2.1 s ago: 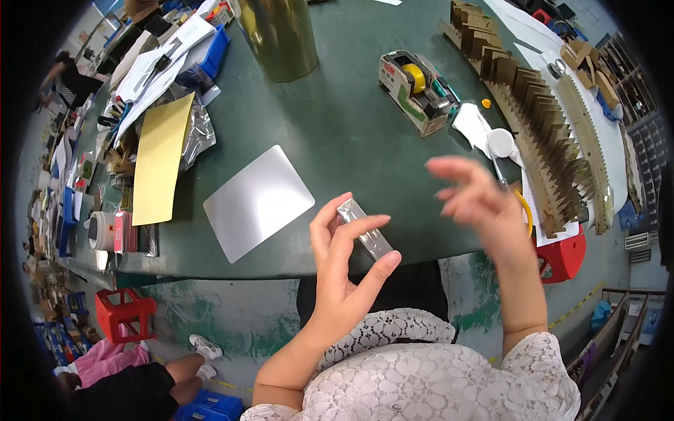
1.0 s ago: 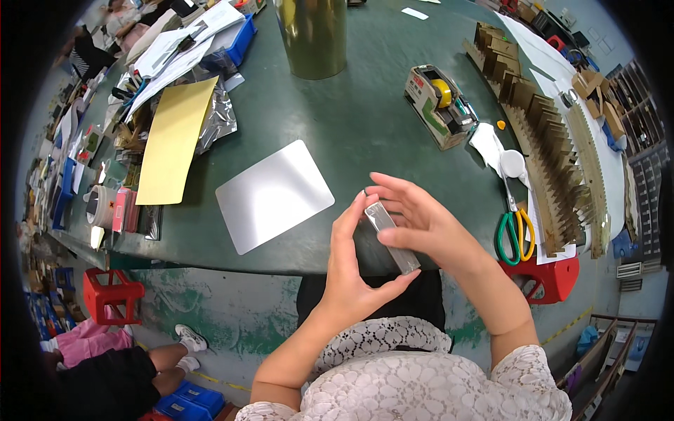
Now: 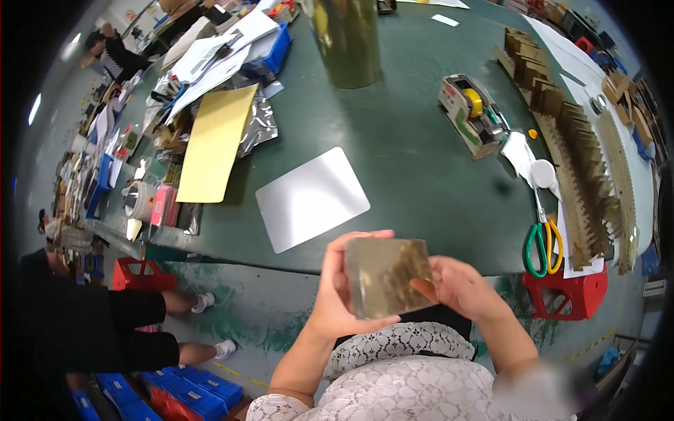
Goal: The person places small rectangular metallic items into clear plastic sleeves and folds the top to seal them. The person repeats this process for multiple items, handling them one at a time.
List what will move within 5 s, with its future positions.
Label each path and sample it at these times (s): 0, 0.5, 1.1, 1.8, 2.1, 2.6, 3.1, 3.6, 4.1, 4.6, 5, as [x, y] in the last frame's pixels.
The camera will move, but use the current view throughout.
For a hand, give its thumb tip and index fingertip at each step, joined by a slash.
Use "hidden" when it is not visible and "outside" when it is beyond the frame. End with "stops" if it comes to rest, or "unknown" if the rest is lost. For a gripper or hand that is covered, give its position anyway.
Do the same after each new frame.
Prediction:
plastic-wrapped stack of gold metal cards: [390, 277] [441, 240] [404, 255] [337, 164] stops
silver sheet with rounded corners: [313, 200] [310, 199] [250, 200] stops
stack of bare metal cards: hidden hidden hidden [629, 219] [629, 219] [607, 210] [609, 206] [635, 185] [495, 213] [420, 233] [415, 233]
left hand: [399, 321]/[367, 234] [353, 232]/[361, 200] [396, 296]/[407, 224] [331, 182]/[324, 134] [378, 228]/[380, 195] [367, 235]/[373, 205] [370, 238]/[375, 209] [375, 234]/[381, 203] [501, 282]/[478, 156] [432, 269]/[419, 188] [430, 273]/[420, 193]
right hand: [436, 267]/[412, 262] [471, 241]/[461, 240] [417, 253]/[414, 251] [494, 251]/[493, 231] [625, 233]/[631, 230] [597, 211]/[608, 217] [601, 213]/[618, 204] [623, 198]/[646, 178] [483, 272]/[511, 160] [439, 269]/[472, 189] [605, 213]/[619, 211]

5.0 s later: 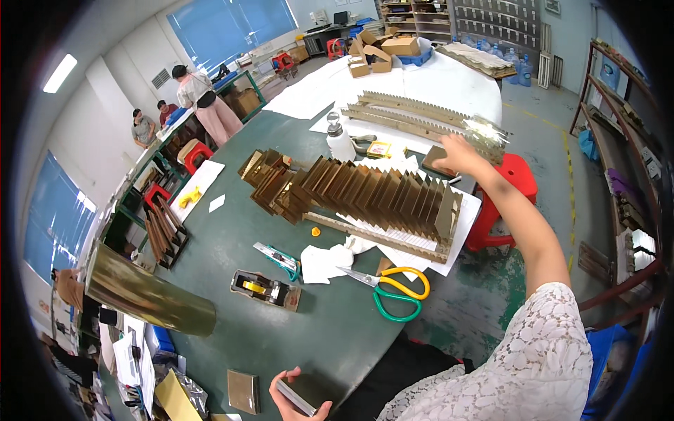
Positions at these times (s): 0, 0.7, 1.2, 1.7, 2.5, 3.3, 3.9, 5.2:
stack of bare metal cards: [302, 394] [308, 392] [310, 389] [306, 389] [311, 392] [325, 391] [321, 393] [340, 361]
stack of bare metal cards: [439, 161] [439, 156] hidden hidden [336, 371] hidden hidden hidden
left hand: [335, 402]/[283, 371] [338, 403]/[284, 375] [344, 391]/[294, 362] [342, 391]/[288, 362] [347, 399]/[298, 365] [359, 404]/[305, 367] [356, 414]/[294, 376] [366, 372]/[319, 359]

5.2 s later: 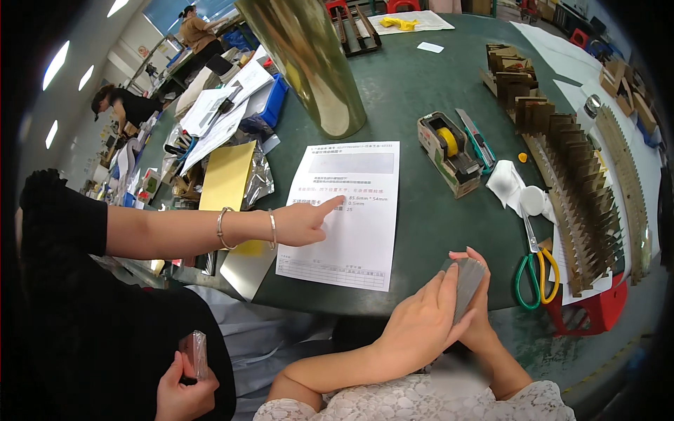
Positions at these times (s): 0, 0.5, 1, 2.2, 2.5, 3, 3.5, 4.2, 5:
stack of bare metal cards: [464, 284] [462, 285] [464, 278] [464, 284] [463, 285] [460, 286] [468, 278] [469, 283] [479, 275]
left hand: [469, 315]/[451, 263] [463, 323]/[462, 261] [470, 350]/[470, 277] [464, 340]/[450, 280] [457, 327]/[452, 264] [444, 302]/[447, 268] [468, 310]/[453, 266] [470, 314]/[454, 263] [470, 306]/[463, 259]
right hand: [426, 310]/[467, 252] [420, 313]/[469, 251] [422, 313]/[470, 252] [426, 310]/[474, 251] [424, 312]/[475, 251] [423, 317]/[472, 248] [430, 307]/[475, 247] [428, 317]/[473, 250] [454, 285]/[479, 252]

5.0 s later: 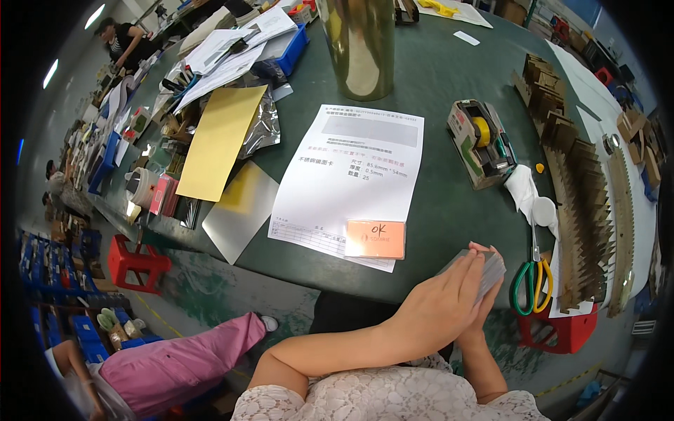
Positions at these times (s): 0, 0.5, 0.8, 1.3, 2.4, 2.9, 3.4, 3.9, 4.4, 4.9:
stack of bare metal cards: [485, 273] [475, 276] [456, 271] [456, 275] [455, 276] [455, 275] [454, 275] [449, 274] [451, 274] [401, 277]
white printed order sheet: [351, 183] [351, 183] [351, 183] [351, 183] [351, 184] [359, 168] [400, 123] [401, 91] stops
copper-pink card pack marked OK: [375, 239] [375, 239] [375, 239] [375, 239] [357, 239] [377, 226] [425, 161] [407, 115] stops
left hand: [474, 302]/[479, 254] [460, 297]/[464, 258] [438, 288]/[450, 254] [419, 298]/[430, 255] [353, 261]/[353, 226] [372, 249]/[373, 214] [415, 176]/[420, 151] [433, 148]/[428, 126] [427, 281]/[431, 245] [367, 264]/[382, 250]
right hand: [457, 278]/[485, 249] [461, 271]/[485, 253] [442, 299]/[475, 257] [500, 254]/[477, 255] [498, 255]/[475, 258] [498, 254]/[475, 258] [495, 256]/[474, 259] [491, 255]/[469, 257] [499, 258]/[471, 230] [442, 273]/[434, 231]

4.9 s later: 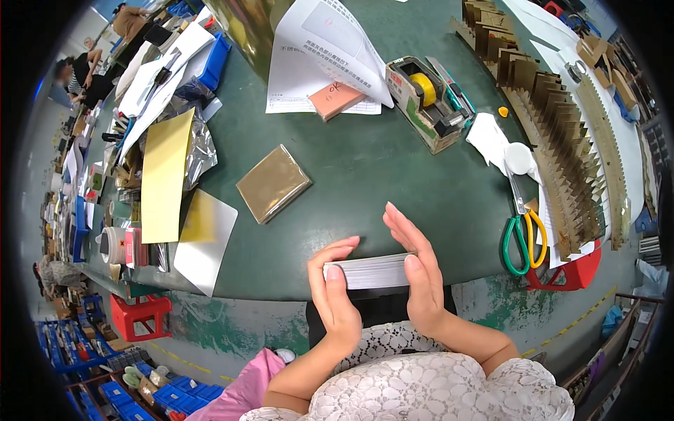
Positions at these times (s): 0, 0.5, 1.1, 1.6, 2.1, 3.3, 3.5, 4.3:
stack of bare metal cards: [371, 273] [375, 277] [374, 280] [376, 280] [375, 282] [375, 281] [376, 278] [407, 279]
left hand: [331, 268]/[346, 247] [334, 276]/[354, 255] [362, 300]/[350, 250] [348, 294]/[345, 258] [347, 298]/[341, 255] [361, 306]/[344, 263] [352, 295]/[341, 271] [382, 328]/[384, 289]
right hand: [414, 259]/[396, 213] [424, 261]/[398, 218] [394, 299]/[389, 262] [399, 294]/[393, 256] [399, 291]/[391, 259] [400, 292]/[390, 261] [398, 293]/[398, 241] [393, 328]/[412, 239]

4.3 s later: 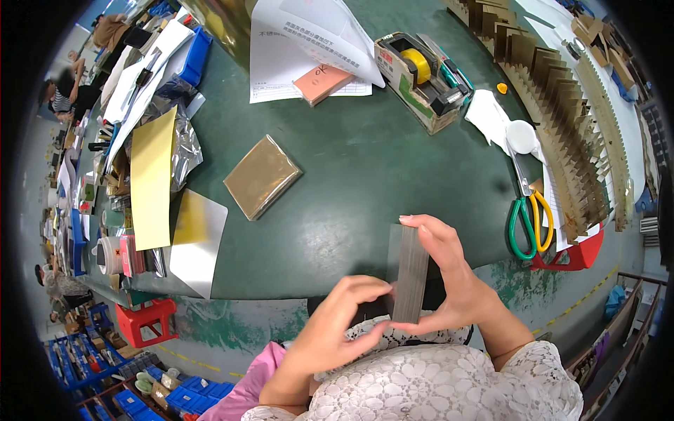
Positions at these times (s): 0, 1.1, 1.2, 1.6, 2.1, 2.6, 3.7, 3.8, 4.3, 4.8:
left hand: [384, 323]/[384, 283] [395, 299]/[390, 244] [397, 300]/[393, 246] [380, 287]/[385, 248] [378, 289]/[381, 252] [391, 300]/[386, 251] [378, 281]/[385, 252] [378, 281]/[385, 251] [396, 299]/[383, 247] [393, 299]/[382, 248]
right hand: [395, 323]/[410, 231] [400, 324]/[396, 256] [401, 324]/[403, 244] [392, 322]/[415, 221] [389, 322]/[399, 231] [394, 322]/[409, 231] [393, 320]/[411, 226] [392, 320]/[411, 226] unknown

